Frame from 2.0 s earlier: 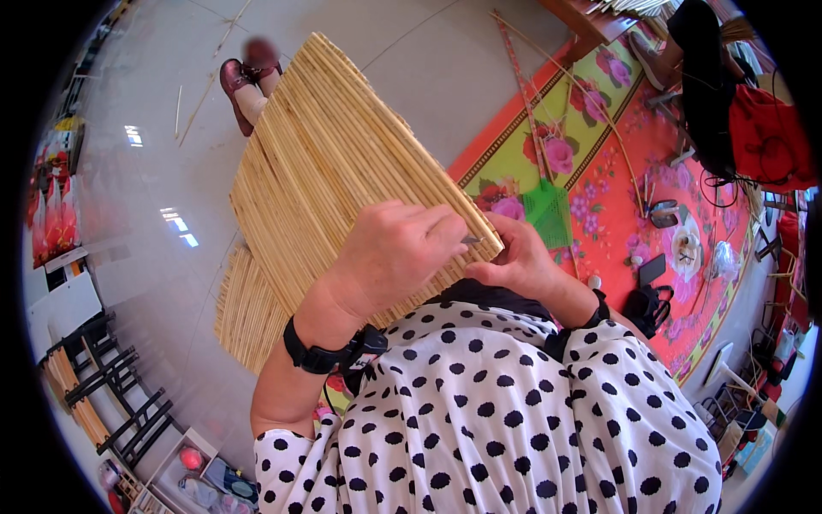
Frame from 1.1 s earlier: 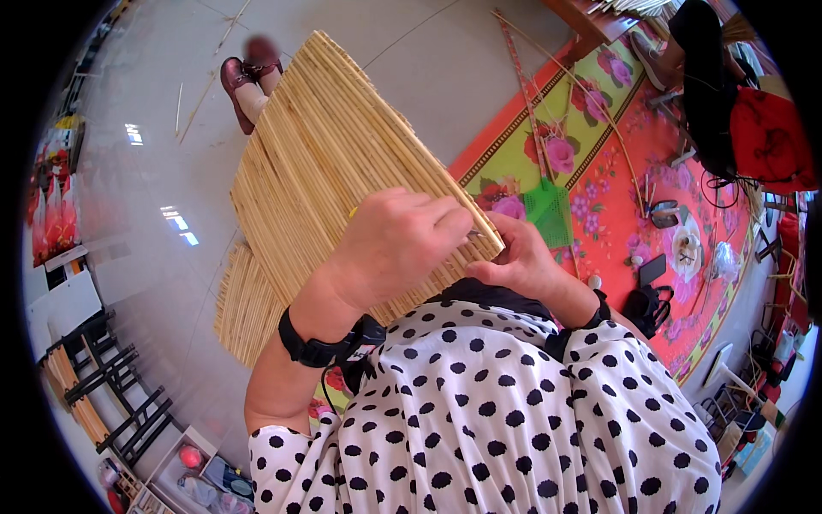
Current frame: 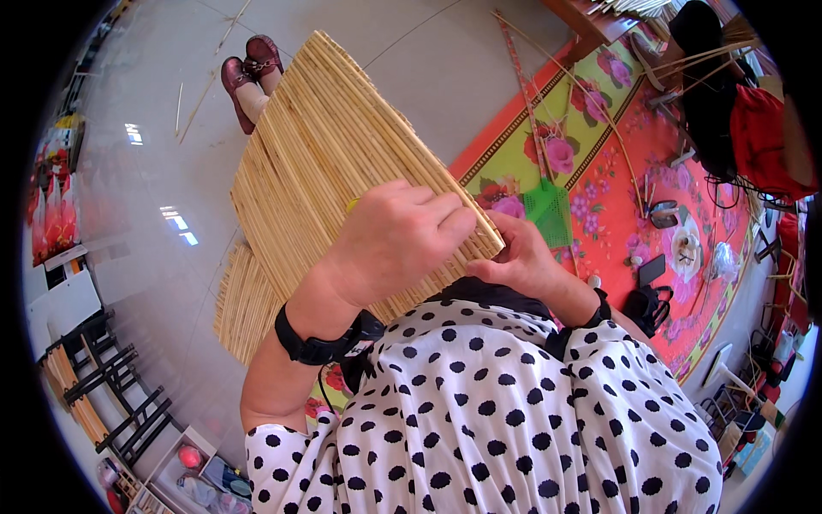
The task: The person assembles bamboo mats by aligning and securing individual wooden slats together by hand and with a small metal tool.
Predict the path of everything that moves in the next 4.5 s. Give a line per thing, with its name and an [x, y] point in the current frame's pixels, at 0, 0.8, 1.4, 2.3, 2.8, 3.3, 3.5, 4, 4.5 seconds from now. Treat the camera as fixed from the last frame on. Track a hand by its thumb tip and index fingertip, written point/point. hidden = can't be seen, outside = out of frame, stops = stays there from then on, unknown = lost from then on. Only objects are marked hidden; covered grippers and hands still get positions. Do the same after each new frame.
small metal snips with yellow-green handle: [417, 221] [423, 220] [428, 209] [462, 226] [463, 225] [429, 213] [438, 203] [455, 212] [463, 227]
left hand: [448, 232]/[446, 228] [459, 231]/[453, 227] [468, 222]/[457, 211] [468, 231]/[454, 216] [470, 230]/[456, 215] [466, 222]/[457, 211] [477, 219]/[466, 212] [459, 218]/[450, 206] [471, 229]/[460, 216]
right hand: [469, 266]/[460, 226] [470, 266]/[462, 229] [476, 244]/[466, 226] stops

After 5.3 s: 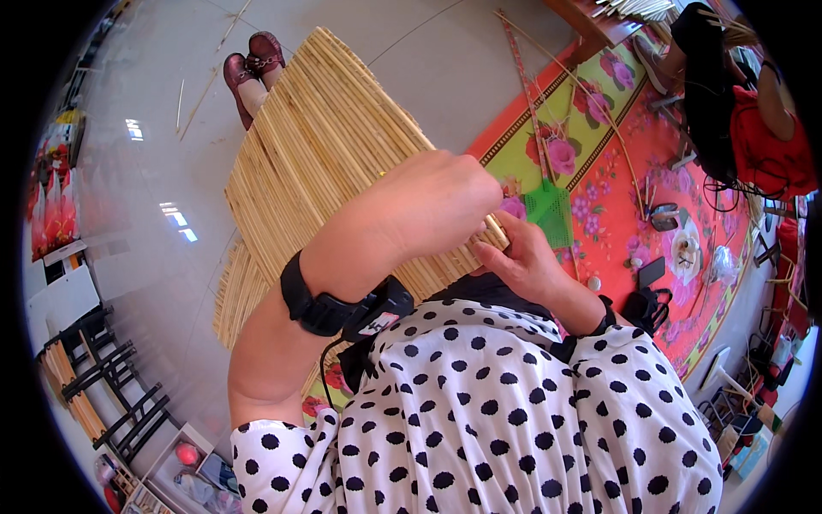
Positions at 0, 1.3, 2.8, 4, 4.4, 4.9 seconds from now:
small metal snips with yellow-green handle: [437, 208] [436, 210] [442, 207] [440, 215] [443, 211] [463, 225]

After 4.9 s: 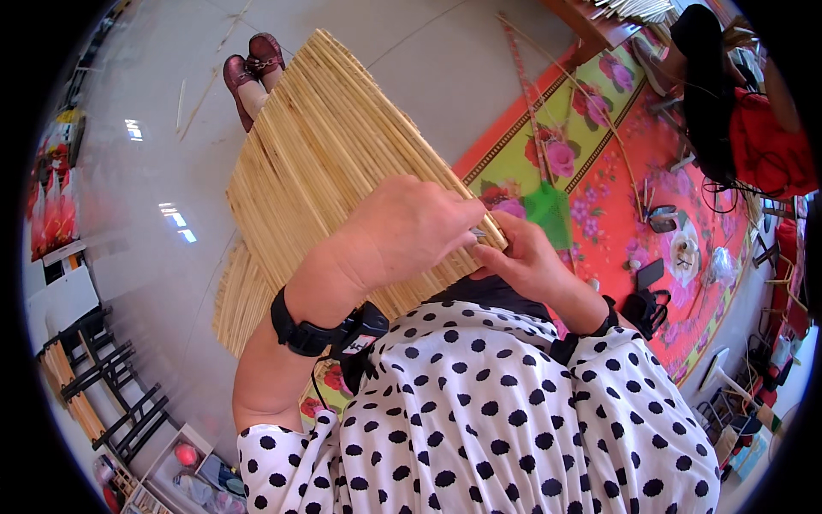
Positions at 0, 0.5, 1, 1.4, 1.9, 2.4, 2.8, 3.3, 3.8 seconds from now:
square bamboo slat mat: [339, 181] [340, 180] [340, 179] [339, 180] [346, 183] [338, 184] [336, 183] [325, 192] [333, 173]
small metal snips with yellow-green handle: [462, 229] [468, 230] [468, 229] [438, 211] [398, 218] [401, 269] [411, 270] [389, 267] [256, 290]
left hand: [467, 236]/[457, 225] [474, 232]/[465, 221] [475, 233]/[464, 220] [476, 230]/[469, 221] [423, 238]/[423, 205] [430, 275]/[467, 241] [436, 272]/[471, 242] [384, 258]/[400, 227] [246, 279]/[251, 276]
right hand: [475, 245]/[469, 230] [475, 246]/[471, 234] [475, 247]/[472, 236] [475, 246]/[473, 230] [484, 245]/[477, 228] [491, 247]/[481, 231] [485, 204]/[479, 212] [474, 193]/[469, 199] [505, 182]/[494, 183]

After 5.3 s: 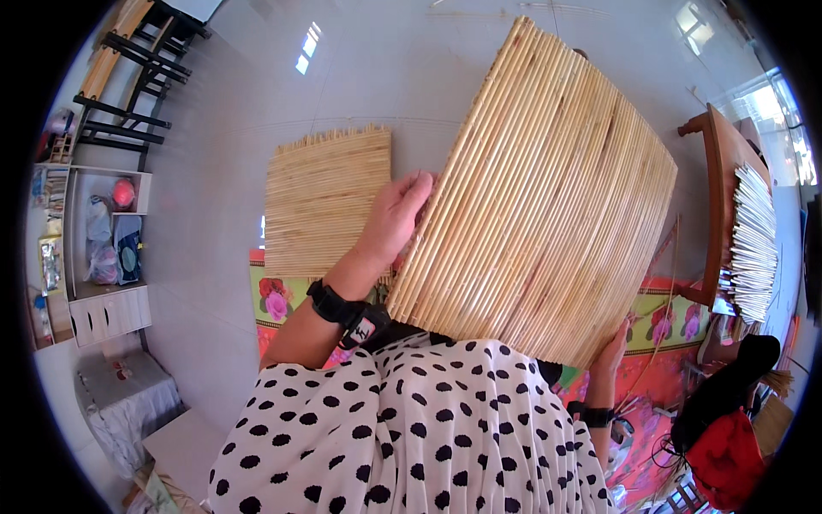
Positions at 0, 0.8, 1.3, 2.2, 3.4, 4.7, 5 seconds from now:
square bamboo slat mat: [539, 206] [530, 223] [540, 224] [546, 221] [551, 220] [545, 223] [544, 218]
small metal snips with yellow-green handle: [419, 216] [413, 238] [396, 232] [533, 268] [525, 256] [570, 193] [545, 211]
left hand: [427, 178]/[444, 186] [427, 205]/[440, 202] [417, 231]/[419, 225] [535, 265]/[567, 248] [538, 263]/[566, 250] [573, 188]/[581, 182] [561, 215]/[568, 206]
right hand: [627, 322]/[616, 309] [634, 320]/[616, 307] [622, 320]/[605, 317] [617, 323]/[610, 322] [615, 325]/[609, 332] stops

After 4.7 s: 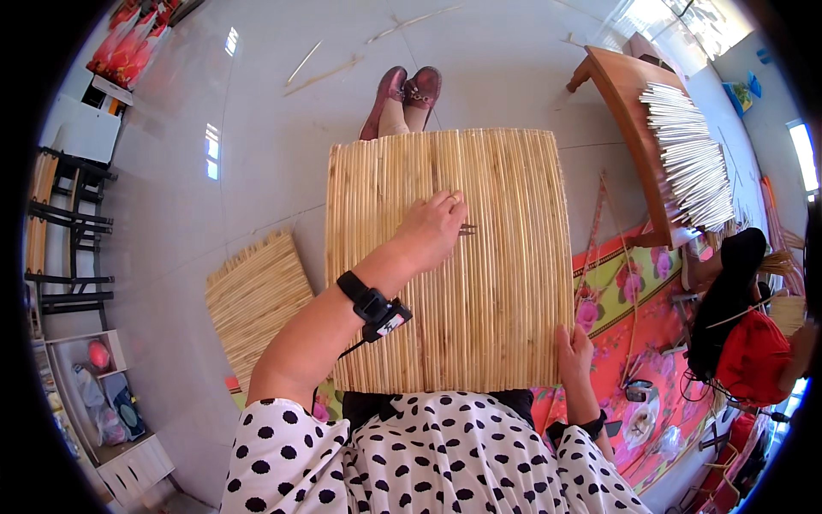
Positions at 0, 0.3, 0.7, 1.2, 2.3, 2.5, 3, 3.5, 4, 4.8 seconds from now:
square bamboo slat mat: [450, 260] [446, 255] [447, 256] [442, 255] [468, 152] [487, 166] [496, 195] [483, 181] [480, 165] [456, 83]
small metal snips with yellow-green handle: [450, 229] [429, 262] [431, 275] hidden [208, 240] [226, 245] [255, 247] [244, 251] [241, 241] [254, 248]
left hand: [450, 223]/[457, 212] [447, 258]/[451, 245] [449, 278]/[454, 266] [332, 192]/[331, 192] [249, 235]/[231, 209] [269, 242]/[247, 207] [296, 244]/[284, 233] [285, 238]/[268, 232] [276, 229]/[258, 217] [283, 236]/[262, 206]
right hand: [562, 327]/[564, 336] [560, 325]/[562, 336] [560, 324]/[564, 337] [562, 319]/[562, 325] [601, 273]/[603, 256] [608, 241]/[611, 230] [598, 236]/[600, 227] [592, 235]/[597, 224] [595, 227]/[602, 213] [668, 194]/[676, 167]

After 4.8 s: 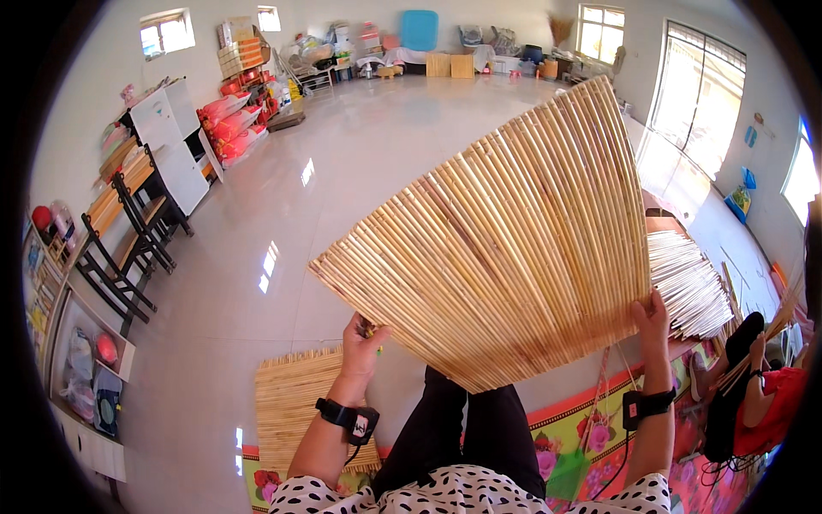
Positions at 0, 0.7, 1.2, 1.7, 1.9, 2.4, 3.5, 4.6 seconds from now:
square bamboo slat mat: [503, 254] [493, 263] [499, 284] [492, 282] [490, 281] [494, 298] [548, 339] [463, 307]
small metal snips with yellow-green handle: [366, 329] [400, 388] [359, 381] [361, 271] [367, 270] [386, 282] hidden hidden
left hand: [390, 327]/[380, 305] [417, 378]/[410, 375] [375, 374]/[371, 368] [384, 273]/[381, 252] [391, 268]/[389, 254] [416, 285]/[405, 272] [480, 338]/[460, 325] [336, 294]/[341, 293]
right hand: [637, 305]/[642, 286] [654, 260]/[654, 241] [634, 263]/[637, 243] [634, 258]/[635, 243] [635, 260]/[633, 245] [645, 251]/[634, 251] [675, 263]/[674, 253] [573, 357]/[556, 354]

